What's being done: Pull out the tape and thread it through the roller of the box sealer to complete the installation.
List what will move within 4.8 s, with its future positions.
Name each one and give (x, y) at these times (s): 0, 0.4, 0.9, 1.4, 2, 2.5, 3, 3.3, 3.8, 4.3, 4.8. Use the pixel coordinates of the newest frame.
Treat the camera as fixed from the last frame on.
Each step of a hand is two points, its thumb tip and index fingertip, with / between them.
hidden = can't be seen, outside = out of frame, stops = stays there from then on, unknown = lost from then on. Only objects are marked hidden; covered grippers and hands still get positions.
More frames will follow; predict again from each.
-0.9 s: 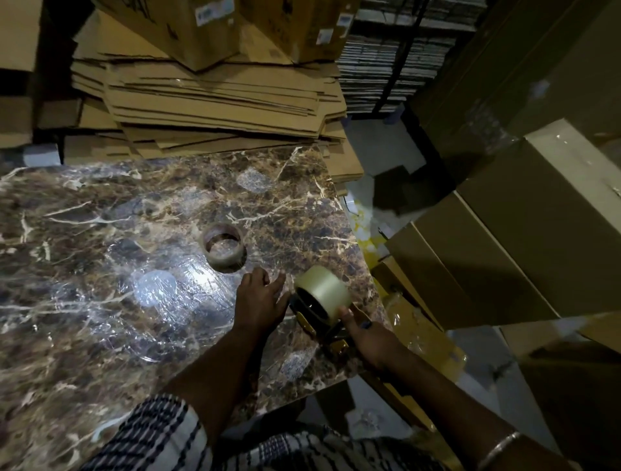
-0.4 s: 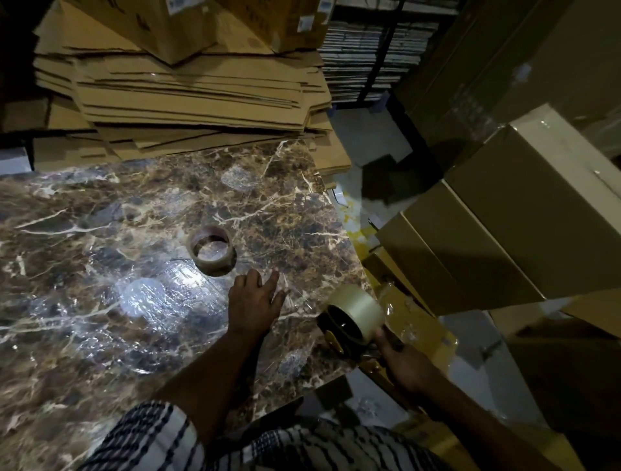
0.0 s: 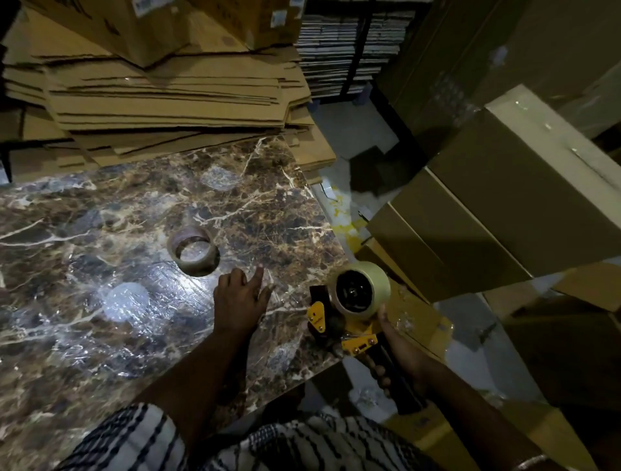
yellow and black tape dispenser with tape roll: (355, 325) (319, 308) (299, 294) (300, 295) (298, 298) (298, 299) (294, 299) (293, 299) (294, 296) (285, 293) (280, 281)
left hand: (269, 289)/(257, 270) (252, 299)/(250, 277) (273, 319)/(262, 312) (300, 325)/(270, 315) (259, 319)/(264, 321) (232, 322)/(236, 320) (241, 298)/(244, 295) (236, 296)/(227, 296) (225, 285)/(231, 283) (208, 259)/(213, 254) (234, 243)/(234, 245)
right hand: (383, 308)/(378, 363) (342, 292)/(327, 345) (319, 280)/(302, 325) (323, 278)/(303, 322) (320, 284)/(300, 330) (319, 283)/(314, 331) (312, 287)/(300, 333) (315, 286)/(300, 321) (325, 285)/(332, 293) (309, 289)/(314, 296) (268, 306)/(266, 283)

